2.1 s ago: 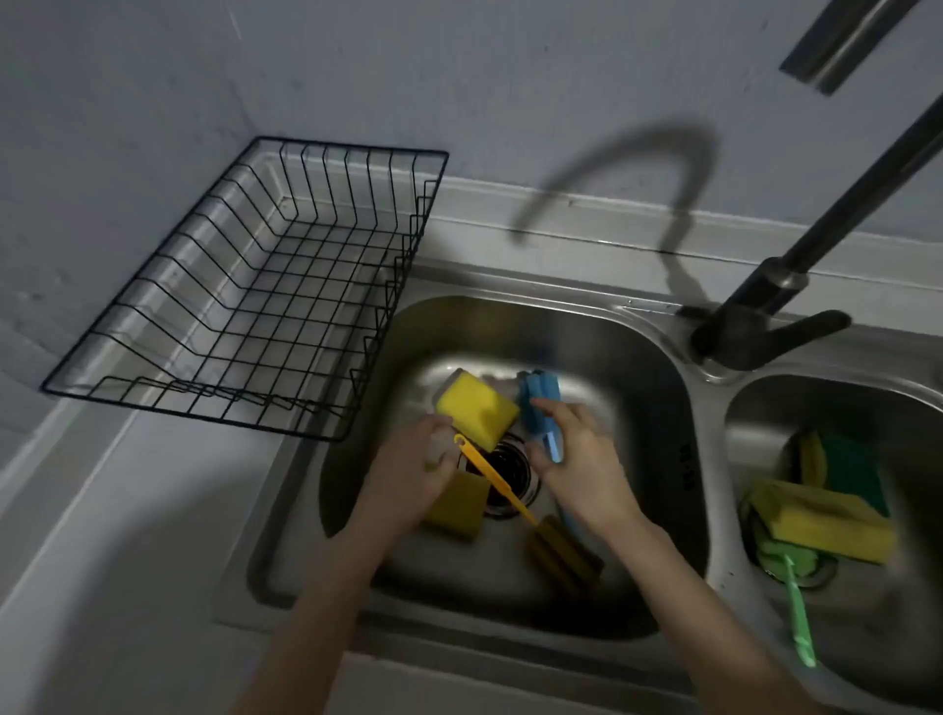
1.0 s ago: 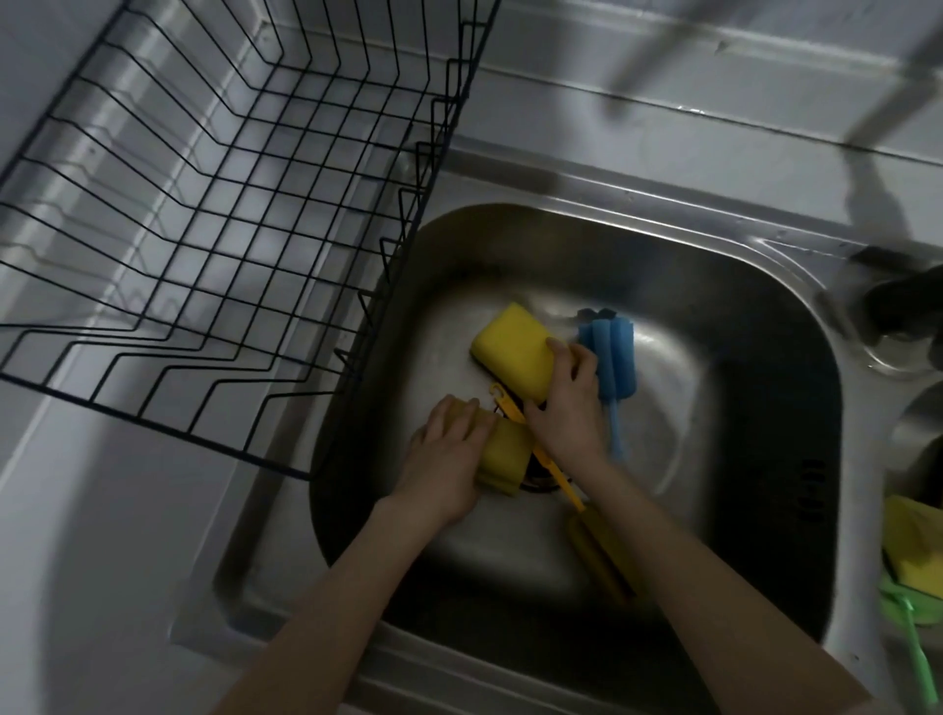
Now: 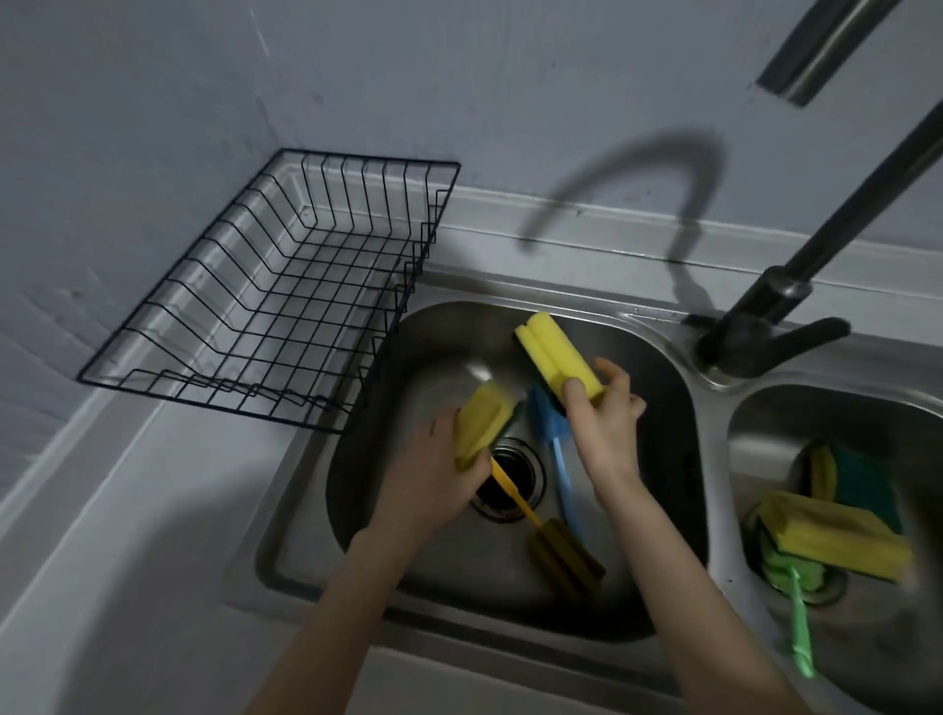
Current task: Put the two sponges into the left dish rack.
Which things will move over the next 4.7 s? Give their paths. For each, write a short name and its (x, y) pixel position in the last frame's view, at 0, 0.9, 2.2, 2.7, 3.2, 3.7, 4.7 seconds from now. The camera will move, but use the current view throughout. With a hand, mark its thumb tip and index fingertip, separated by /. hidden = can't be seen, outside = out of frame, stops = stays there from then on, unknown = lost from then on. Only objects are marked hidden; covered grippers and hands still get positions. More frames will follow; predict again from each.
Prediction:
yellow and green sponge: (558, 358) (534, 377) (343, 163) (320, 214) (309, 222) (329, 220) (329, 220)
yellow and green sponge: (483, 423) (409, 399) (213, 269) (235, 252) (223, 263) (245, 232) (306, 261)
left hand: (490, 444)/(469, 408) (416, 429)/(373, 373) (207, 268)/(190, 249) (225, 242)/(218, 234) (218, 254)/(199, 238) (221, 216)/(220, 206) (281, 251)/(298, 256)
right hand: (566, 380)/(593, 354) (573, 378)/(615, 324) (309, 156)/(368, 126) (303, 227)/(320, 172) (301, 233)/(310, 194) (267, 176)/(269, 182) (322, 230)/(313, 220)

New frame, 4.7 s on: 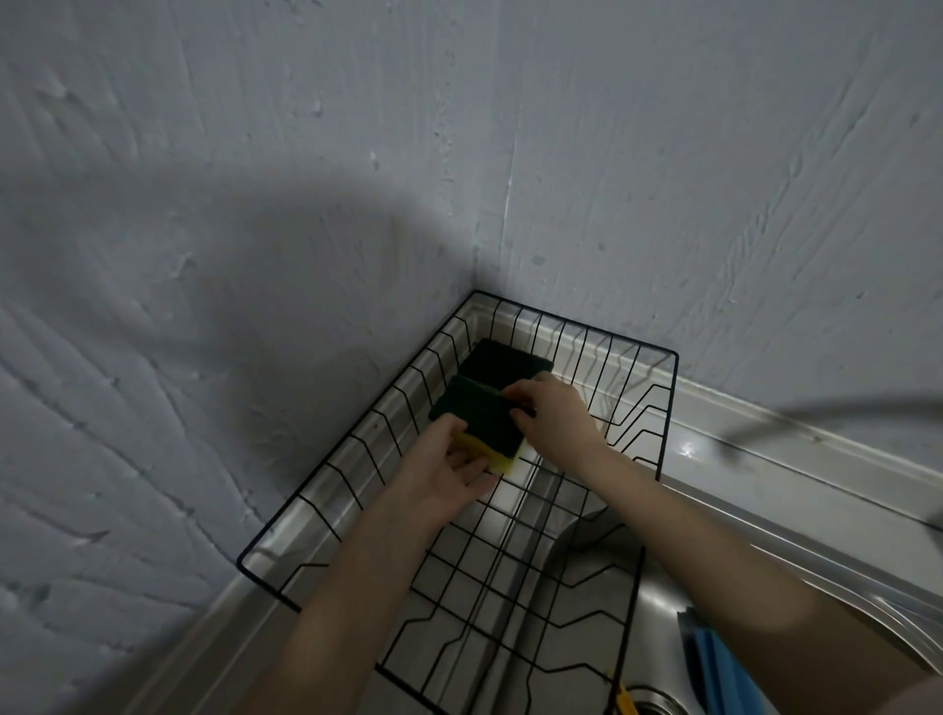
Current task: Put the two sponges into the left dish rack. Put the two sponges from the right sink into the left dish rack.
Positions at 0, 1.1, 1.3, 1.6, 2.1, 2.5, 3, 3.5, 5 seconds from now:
left hand: (475, 427)/(484, 428) (575, 527)/(547, 453) (677, 638)/(637, 538) outside/(811, 691) outside outside outside outside outside
right hand: (514, 401)/(500, 381) (616, 526)/(612, 448) (730, 642)/(710, 538) outside/(878, 670) outside outside outside outside outside

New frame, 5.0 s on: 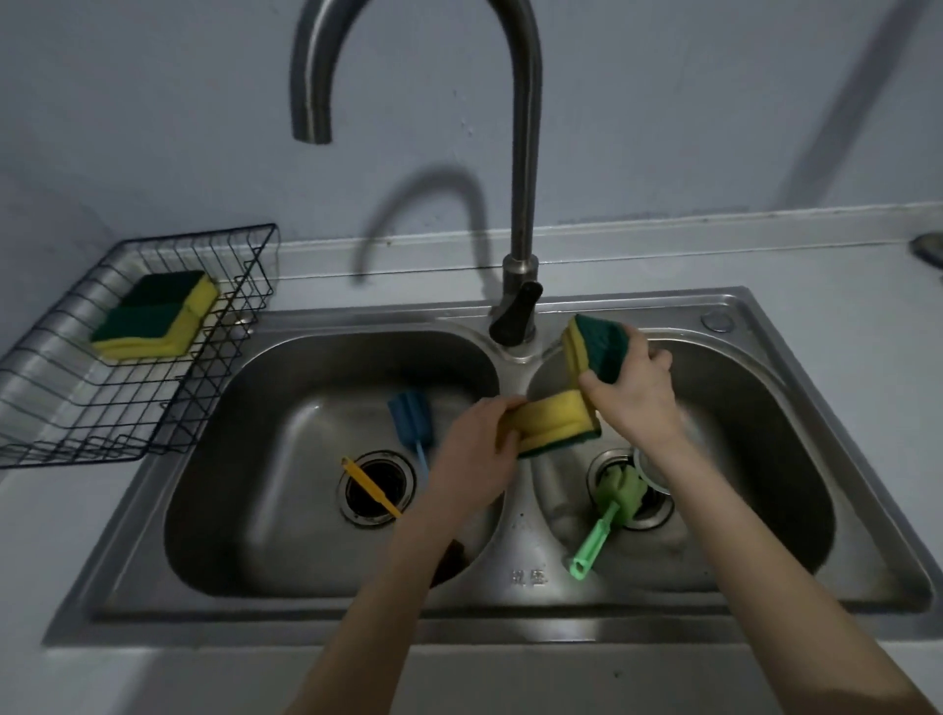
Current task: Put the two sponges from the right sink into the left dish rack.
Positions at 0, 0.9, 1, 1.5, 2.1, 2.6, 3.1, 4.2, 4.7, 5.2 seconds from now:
yellow and green sponge: (595, 348) (365, 362) (318, 357) (171, 317) (120, 353) (131, 370) (135, 366) (107, 367) stops
yellow and green sponge: (550, 423) (207, 432) (141, 429) outside outside outside outside (41, 408) (72, 417) (75, 418)
left hand: (516, 424)/(525, 393) (158, 448)/(158, 405) (100, 444)/(100, 404) outside outside outside outside outside (23, 415)/(32, 427) (34, 418)/(49, 418)
right hand: (582, 372)/(622, 321) (306, 395)/(346, 320) (262, 391)/(296, 312) (111, 352)/(119, 271) (75, 370)/(77, 329) (83, 386)/(86, 352) (97, 385)/(98, 348) (68, 388)/(83, 384) (91, 397)/(146, 374) (86, 402)/(135, 373)

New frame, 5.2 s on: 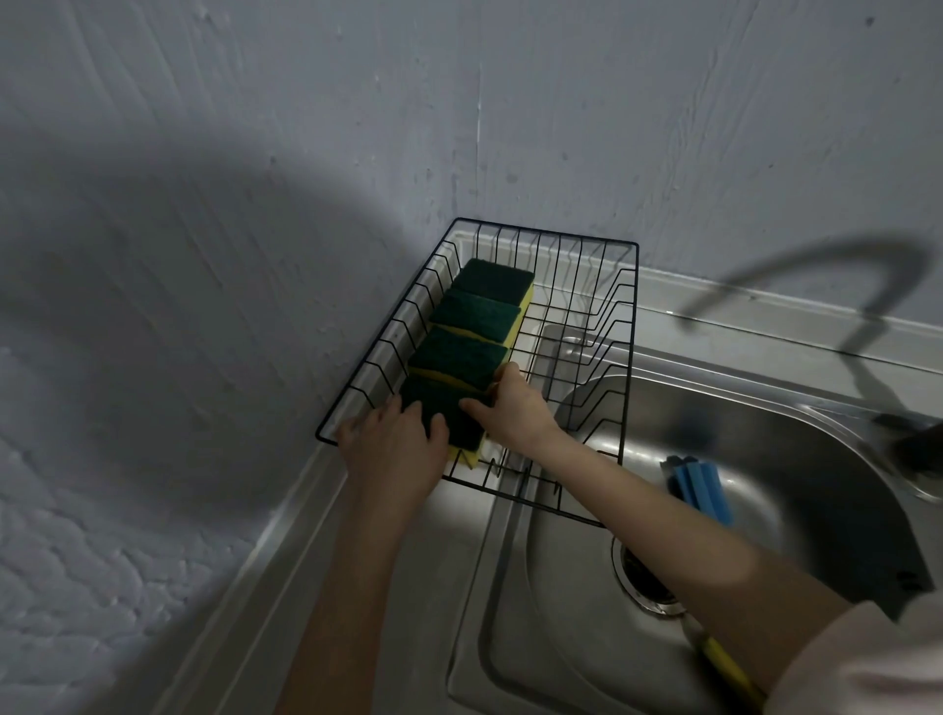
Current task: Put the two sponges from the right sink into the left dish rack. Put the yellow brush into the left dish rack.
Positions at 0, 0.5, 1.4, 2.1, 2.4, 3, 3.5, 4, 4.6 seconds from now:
yellow sponge brush: (713, 650) (713, 650) (713, 650) (713, 650) (699, 609) (714, 609) (793, 531) (860, 411) (786, 214)
left hand: (433, 410)/(418, 404) (432, 413)/(418, 402) (686, 473)/(685, 439) (769, 623)/(770, 644) (754, 629)/(756, 650) (746, 629)/(758, 641) (820, 578)/(844, 588) (888, 520)/(845, 439) (741, 334)/(733, 259)
right hand: (460, 400)/(491, 376) (463, 400)/(492, 374) (696, 442)/(683, 410) (780, 618)/(767, 581) (744, 638)/(737, 624) (751, 644)/(740, 622) (839, 597)/(818, 552) (864, 523)/(881, 482) (742, 299)/(774, 287)

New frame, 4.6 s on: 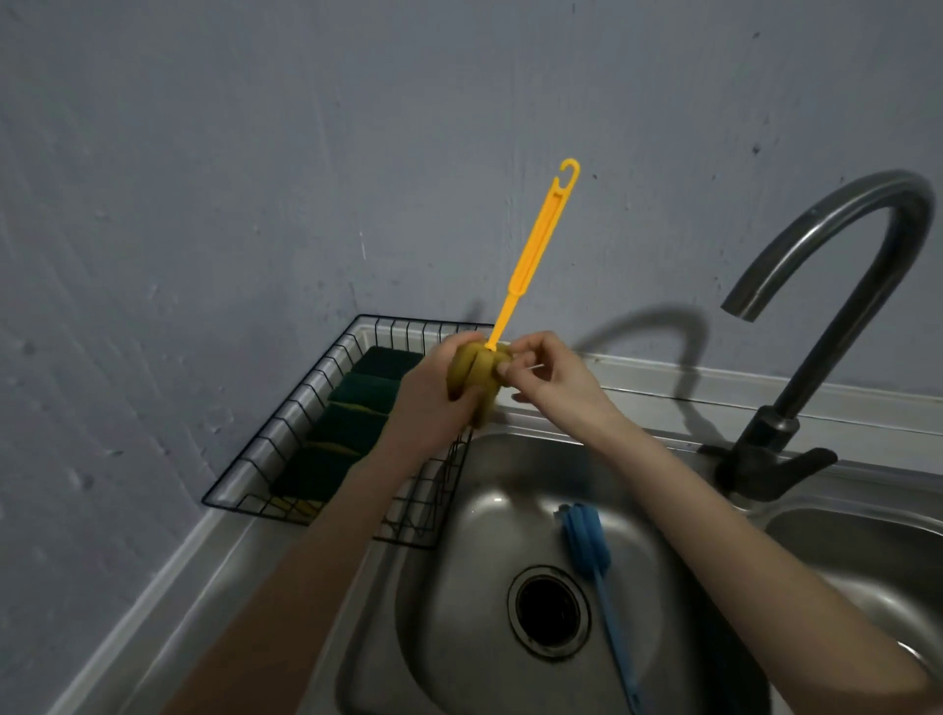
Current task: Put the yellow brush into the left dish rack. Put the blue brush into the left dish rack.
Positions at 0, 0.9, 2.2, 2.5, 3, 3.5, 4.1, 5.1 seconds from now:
yellow sponge brush: (511, 302) (497, 342) (489, 346) stops
blue sponge brush: (601, 590) (601, 590) (601, 590) (601, 590) (590, 595) (603, 548) (626, 413) (494, 356)
left hand: (489, 383)/(489, 333) (448, 372)/(470, 344) (581, 477)/(590, 469) (587, 543)/(600, 519) (581, 564)/(600, 533) (602, 542)/(601, 494) (620, 463)/(607, 422) (464, 380)/(454, 350)
right hand: (498, 359)/(508, 350) (504, 334)/(497, 343) (610, 494)/(603, 484) (615, 571)/(616, 562) (598, 612)/(600, 607) (618, 519)/(599, 514) (638, 401)/(636, 399) (510, 325)/(506, 337)

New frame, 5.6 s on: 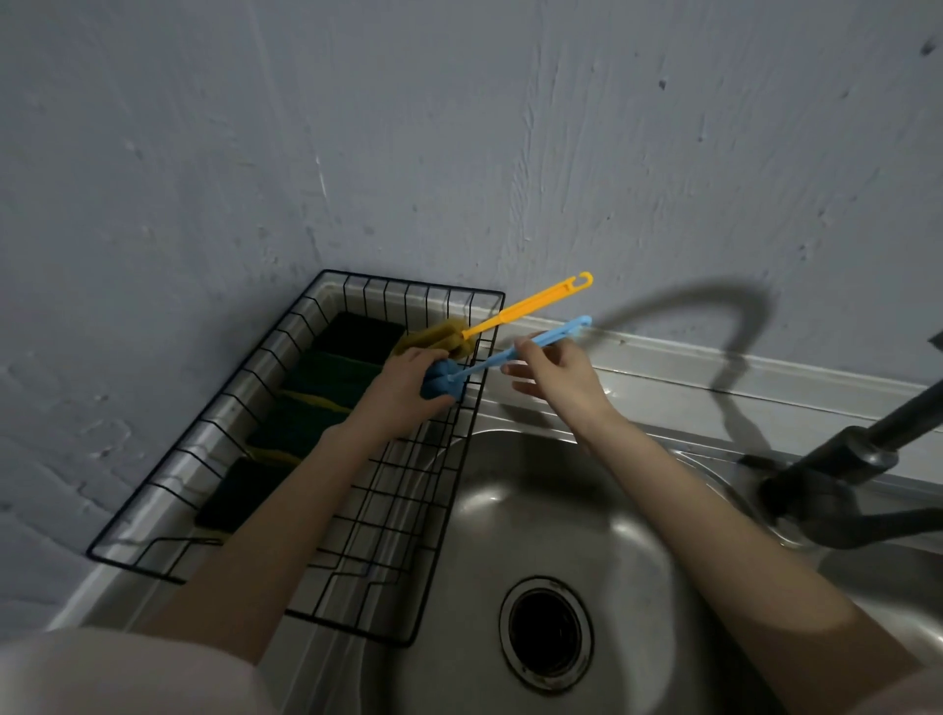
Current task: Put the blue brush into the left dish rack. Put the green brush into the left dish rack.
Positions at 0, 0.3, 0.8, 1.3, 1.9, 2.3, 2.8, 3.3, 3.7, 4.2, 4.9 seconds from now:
blue sponge brush: (495, 358) (494, 362) (495, 365) (475, 371) stops
green sponge brush: outside outside outside outside outside outside outside (929, 673) (749, 631) (579, 495) (454, 370)
left hand: (454, 395)/(445, 346) (451, 391)/(445, 340) (488, 409)/(495, 379) (721, 602)/(721, 554) outside outside outside outside (728, 607)/(702, 570) (519, 565)/(530, 506) (392, 432)/(397, 371)
right hand: (519, 338)/(515, 342) (545, 341)/(559, 330) (630, 421)/(628, 387) (828, 593)/(799, 549) outside outside outside outside/(904, 665) (768, 672)/(727, 648) (567, 568)/(545, 550) (458, 362)/(447, 375)

